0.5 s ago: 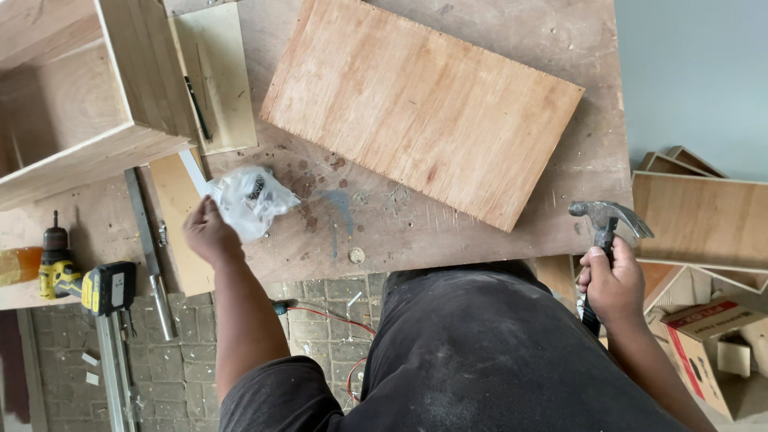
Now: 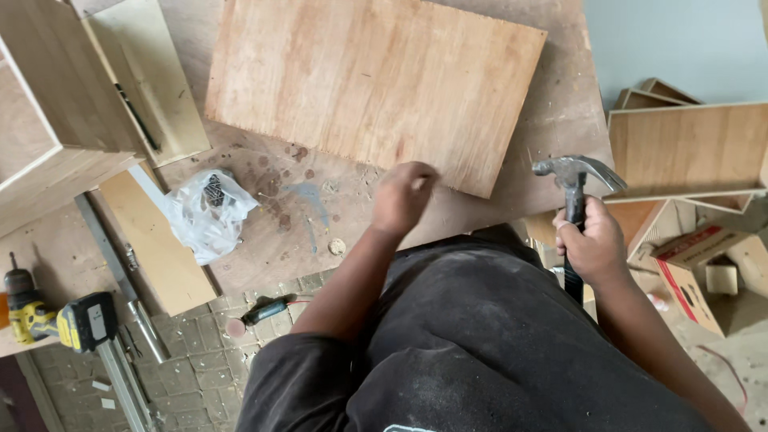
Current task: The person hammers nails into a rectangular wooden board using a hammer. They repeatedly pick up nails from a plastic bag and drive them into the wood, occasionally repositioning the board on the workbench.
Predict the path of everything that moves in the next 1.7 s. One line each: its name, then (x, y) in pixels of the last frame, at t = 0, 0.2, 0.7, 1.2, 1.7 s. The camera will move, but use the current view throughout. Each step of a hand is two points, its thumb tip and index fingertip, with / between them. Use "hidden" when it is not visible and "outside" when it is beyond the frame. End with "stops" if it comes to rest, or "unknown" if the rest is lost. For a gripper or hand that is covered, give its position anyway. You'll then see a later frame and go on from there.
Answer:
claw hammer with black handle: (575, 204) (567, 208) (541, 223) (509, 218) (511, 218)
left hand: (433, 177)/(431, 173) (468, 183)/(463, 179) (466, 188)/(462, 179) stops
right hand: (561, 220)/(559, 219) (553, 225)/(549, 222) (530, 239)/(526, 238) (503, 227)/(508, 198) (505, 228)/(510, 208)

